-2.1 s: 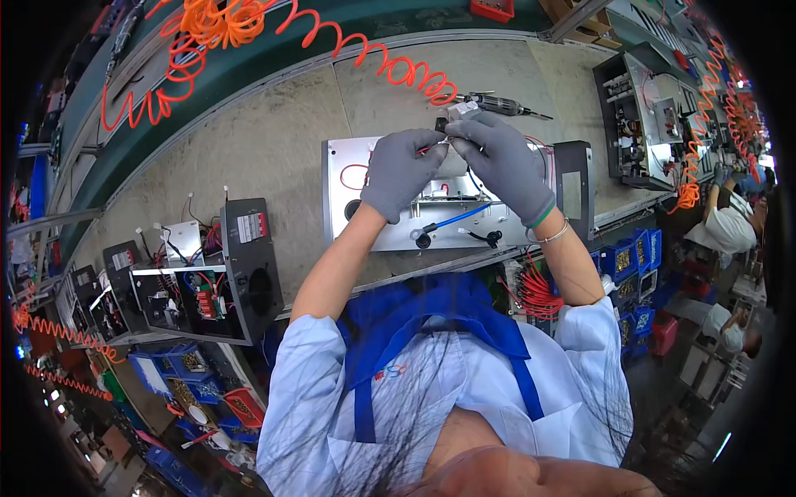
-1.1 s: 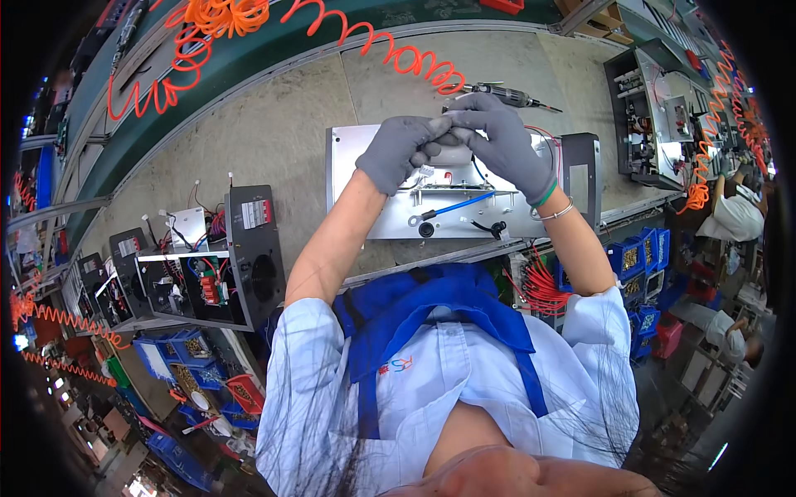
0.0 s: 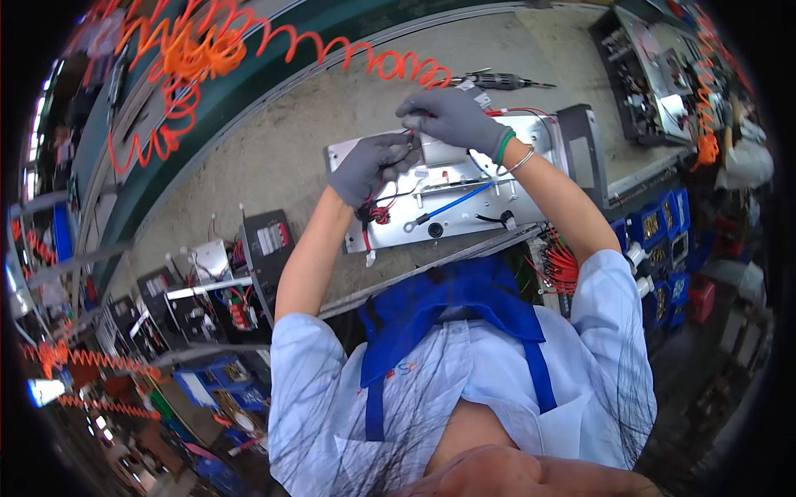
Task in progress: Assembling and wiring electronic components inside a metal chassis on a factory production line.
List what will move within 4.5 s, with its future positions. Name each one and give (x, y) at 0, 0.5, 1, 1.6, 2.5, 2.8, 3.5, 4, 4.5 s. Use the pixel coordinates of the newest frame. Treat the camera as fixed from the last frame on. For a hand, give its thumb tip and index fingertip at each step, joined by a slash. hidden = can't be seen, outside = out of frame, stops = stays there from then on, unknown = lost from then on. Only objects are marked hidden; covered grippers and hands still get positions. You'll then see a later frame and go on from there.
red cable with ring terminal: hidden hidden (580, 313) (497, 178) (440, 175) (437, 177) (444, 188) (436, 190) (432, 194)
thin red and black wire pair: (396, 181) (381, 195) (374, 189) (392, 180) (394, 183) stops
left hand: (404, 147)/(416, 148) (385, 147)/(397, 140) (375, 146)/(386, 143) (398, 126)/(416, 126) (397, 125)/(411, 129) (402, 127)/(415, 130) (410, 120)/(419, 127) (415, 111)/(421, 120) (411, 123)/(419, 129)
right hand: (411, 119)/(406, 108) (653, 260)/(653, 256) (588, 295)/(591, 287) (468, 151)/(479, 152) (420, 158)/(438, 161) (420, 163)/(437, 163) (424, 153)/(430, 163) (425, 153)/(429, 157) (418, 158)/(426, 158)

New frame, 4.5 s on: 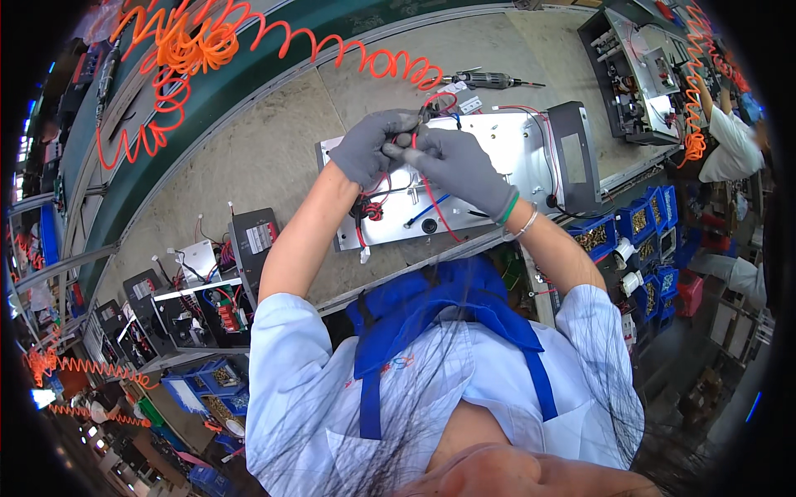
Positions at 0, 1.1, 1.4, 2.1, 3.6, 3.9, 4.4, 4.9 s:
red cable with ring terminal: (428, 189) (405, 200) (410, 202) (405, 210) stops
thin red and black wire pair: (388, 181) (338, 167) (343, 164) (339, 164) (333, 167) (331, 166) (328, 161) (352, 136)
left hand: (408, 118)/(416, 124) (409, 148)/(412, 147) (416, 145)/(419, 145) (410, 147)/(412, 145) (402, 151)/(407, 150) (402, 155)/(404, 152) (394, 140)/(395, 128) (458, 173)/(386, 135)
right hand: (415, 152)/(422, 153) (410, 128)/(412, 126) (443, 117)/(430, 115) (420, 113)/(412, 112) (417, 120)/(410, 121) stops

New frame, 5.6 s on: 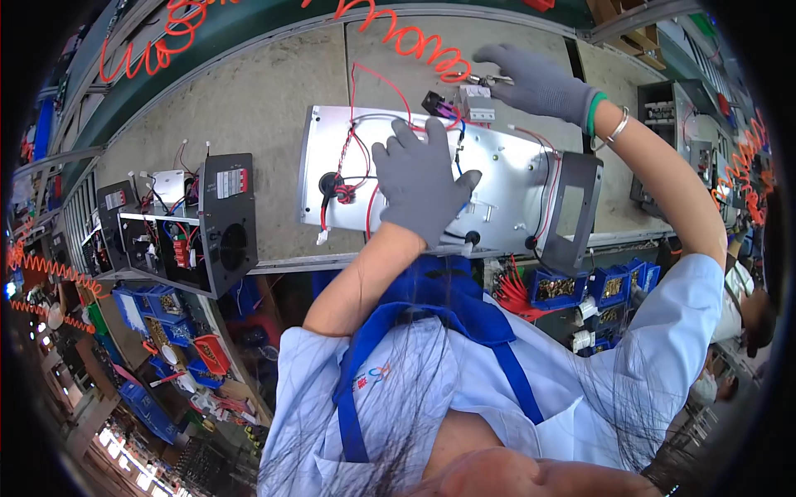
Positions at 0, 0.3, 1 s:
pneumatic screwdriver: (512, 86) (507, 88) outside
right hand: (496, 89)/(478, 62) (511, 118)/(492, 82) outside

